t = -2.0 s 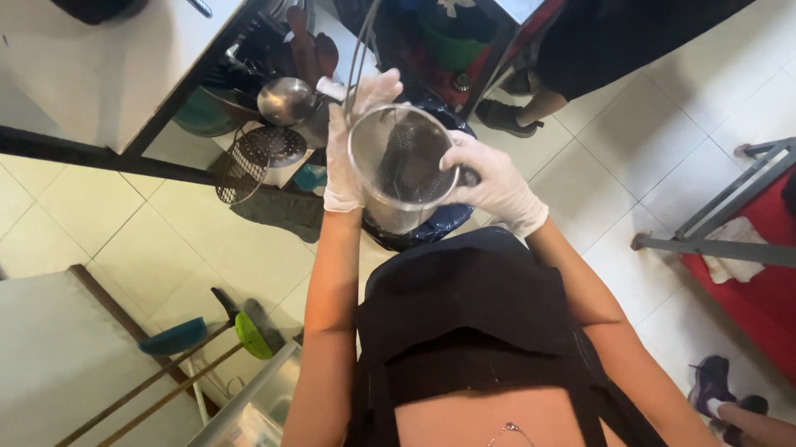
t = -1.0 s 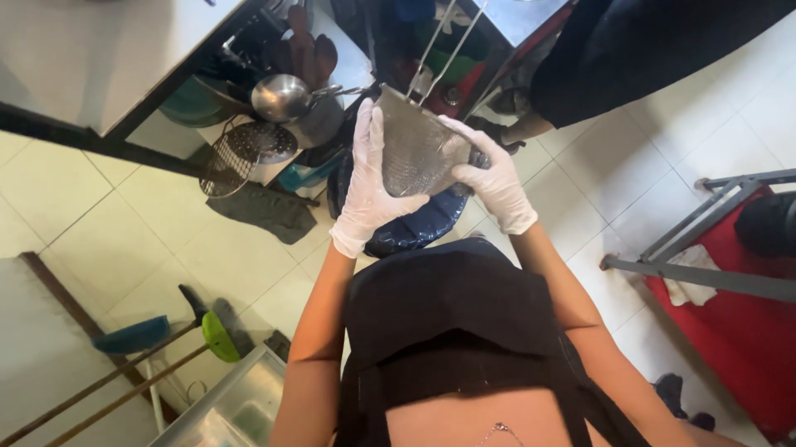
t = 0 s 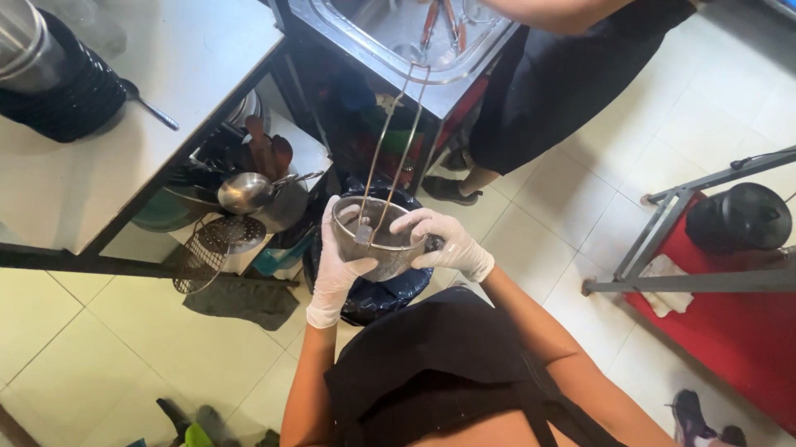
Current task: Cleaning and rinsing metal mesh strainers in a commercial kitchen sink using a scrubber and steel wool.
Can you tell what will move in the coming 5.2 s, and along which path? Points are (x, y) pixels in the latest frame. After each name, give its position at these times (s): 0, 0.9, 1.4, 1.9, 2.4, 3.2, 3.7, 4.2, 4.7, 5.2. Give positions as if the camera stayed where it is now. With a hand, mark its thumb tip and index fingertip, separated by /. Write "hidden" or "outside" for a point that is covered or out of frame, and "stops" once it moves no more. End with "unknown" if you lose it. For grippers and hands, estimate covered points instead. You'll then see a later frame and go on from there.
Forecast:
dark steel wool ball: (433, 243) (435, 251) (435, 250) (428, 254) (470, 266) (489, 326) (441, 325) (495, 378) outside (475, 403)
left hand: (382, 266)/(332, 196) (384, 269)/(339, 196) (383, 268)/(339, 195) (375, 271)/(327, 203) (334, 306)/(316, 281) (361, 325)/(364, 318) (419, 321)/(416, 294) (393, 365)/(389, 352) (417, 353)/(421, 339) (313, 406)/(307, 412)
right hand: (408, 269)/(412, 247) (409, 274)/(415, 255) (410, 274)/(416, 254) (410, 274)/(412, 250) (458, 280)/(451, 267) (470, 318)/(471, 320) (430, 336)/(424, 327) (486, 386)/(478, 380) (538, 435)/(530, 430) (462, 398)/(457, 396)

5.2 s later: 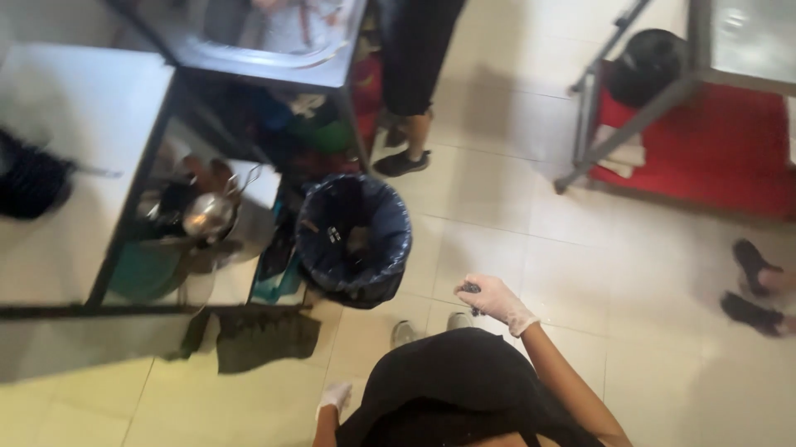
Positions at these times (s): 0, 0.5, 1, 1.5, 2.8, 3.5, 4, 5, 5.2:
dark steel wool ball: (473, 293) (438, 290) (448, 285) (519, 255) (601, 317) (577, 303) (550, 287) (500, 270) (496, 264)
left hand: (358, 381)/(356, 389) (360, 393)/(361, 405) (348, 365)/(353, 367) (276, 344)/(288, 331) (323, 234)/(341, 234) (350, 239)/(359, 230) (333, 269)/(331, 280) (308, 283)/(305, 275) (288, 298)/(289, 292)
right hand: (460, 295)/(457, 296) (426, 296)/(426, 297) (435, 288)/(435, 291) (521, 235)/(520, 236) (618, 315)/(620, 308) (590, 290)/(597, 285) (554, 269)/(561, 263) (497, 250)/(493, 249) (494, 244)/(488, 245)

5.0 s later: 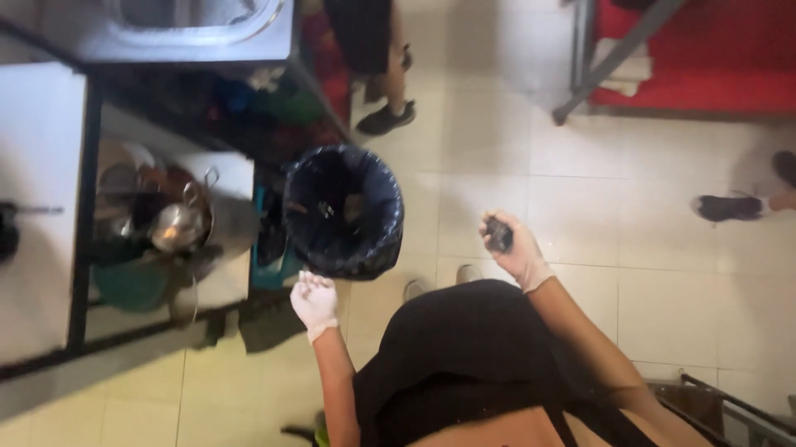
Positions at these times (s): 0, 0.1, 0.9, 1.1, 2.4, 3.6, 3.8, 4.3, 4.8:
dark steel wool ball: (499, 235) (494, 229) (561, 286) (525, 263) (515, 222) (559, 242) (541, 256) (521, 203) (494, 129)
left hand: (304, 276)/(299, 268) (287, 293)/(287, 286) (341, 377)/(343, 374) (343, 346)/(347, 335) (356, 315)/(364, 324) (363, 285)/(372, 293) (388, 328)/(394, 337) (354, 253)/(360, 256) (236, 64)/(258, 66)
right hand: (493, 214)/(489, 213) (490, 208)/(483, 209) (563, 261)/(558, 267) (519, 264)/(508, 249) (508, 196)/(505, 209) (555, 223)/(551, 228) (529, 239)/(528, 243) (509, 193)/(509, 200) (475, 116)/(479, 122)

